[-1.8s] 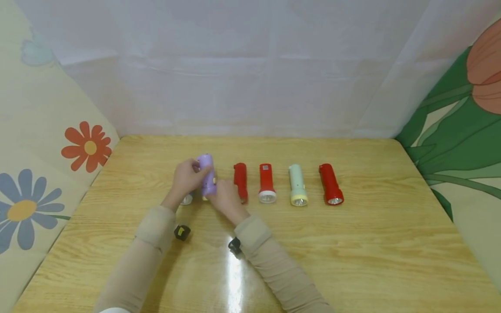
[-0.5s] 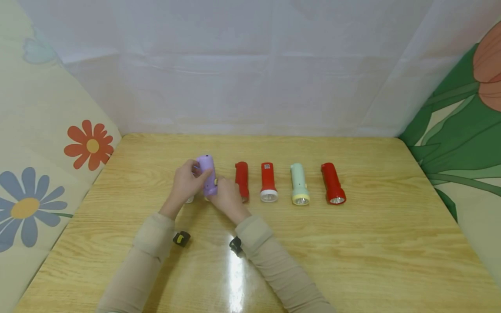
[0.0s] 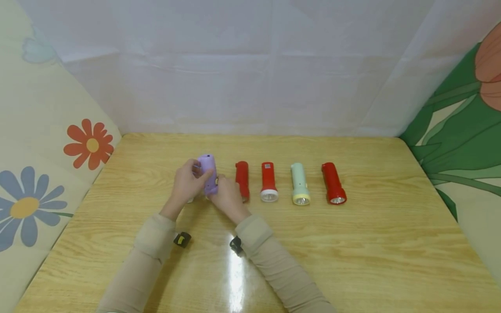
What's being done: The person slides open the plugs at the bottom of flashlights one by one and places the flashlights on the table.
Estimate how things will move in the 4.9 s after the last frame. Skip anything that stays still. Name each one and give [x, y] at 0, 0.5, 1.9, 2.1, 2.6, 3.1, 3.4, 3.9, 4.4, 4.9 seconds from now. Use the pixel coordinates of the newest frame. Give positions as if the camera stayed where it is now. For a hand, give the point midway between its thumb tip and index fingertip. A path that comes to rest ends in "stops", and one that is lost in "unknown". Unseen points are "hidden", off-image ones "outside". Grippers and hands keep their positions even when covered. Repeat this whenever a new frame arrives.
left hand: [207, 169] [205, 172] [206, 184] [207, 184] [204, 183] [204, 175] stops

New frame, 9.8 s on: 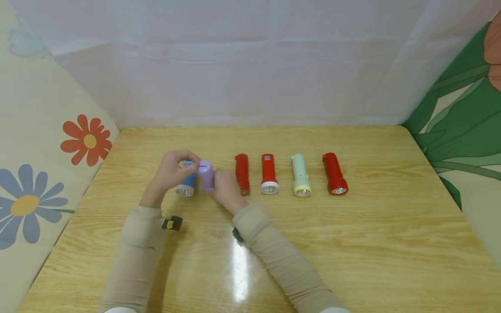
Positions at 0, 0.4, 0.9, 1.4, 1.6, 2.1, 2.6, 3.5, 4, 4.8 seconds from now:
left hand: [198, 164] [198, 164] [195, 165] [200, 173] [203, 174] [205, 173] [204, 170] [205, 161] [207, 158] [210, 159]

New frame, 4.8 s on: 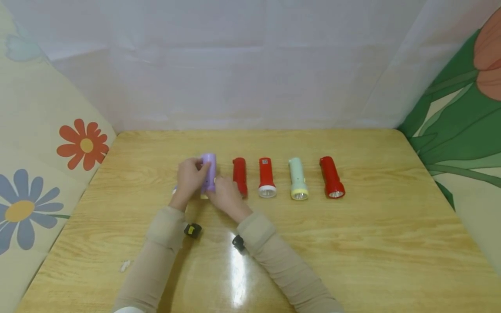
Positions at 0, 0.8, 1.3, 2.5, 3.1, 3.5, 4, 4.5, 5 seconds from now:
purple flashlight: [208, 175] [209, 177] [208, 178] [207, 183] [208, 192] stops
left hand: [207, 162] [208, 165] [208, 169] [212, 173] [215, 166] [223, 165] [231, 165] [233, 166] [235, 165]
right hand: [208, 188] [208, 191] [209, 190] [210, 193] [222, 190] [233, 188] [243, 191] stops

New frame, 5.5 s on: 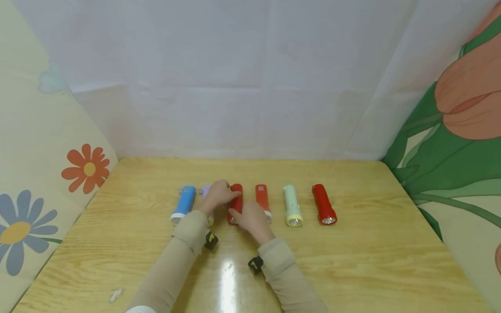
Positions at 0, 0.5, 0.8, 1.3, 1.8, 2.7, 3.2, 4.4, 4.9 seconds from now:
left hand: [238, 196] [238, 197] [237, 196] [235, 193] [234, 187] [231, 184] [230, 185] [234, 192] [234, 195]

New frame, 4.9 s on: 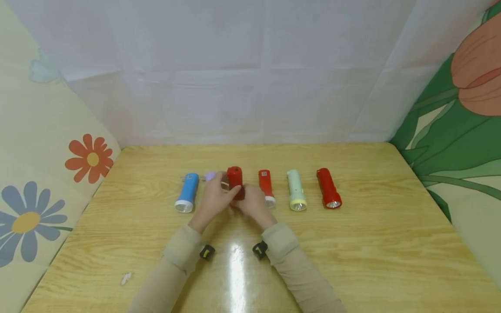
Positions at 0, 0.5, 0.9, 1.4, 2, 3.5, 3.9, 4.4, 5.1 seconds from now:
left hand: [237, 183] [237, 184] [237, 186] [236, 186] [236, 186] [228, 178] [233, 174] [236, 176] [236, 176]

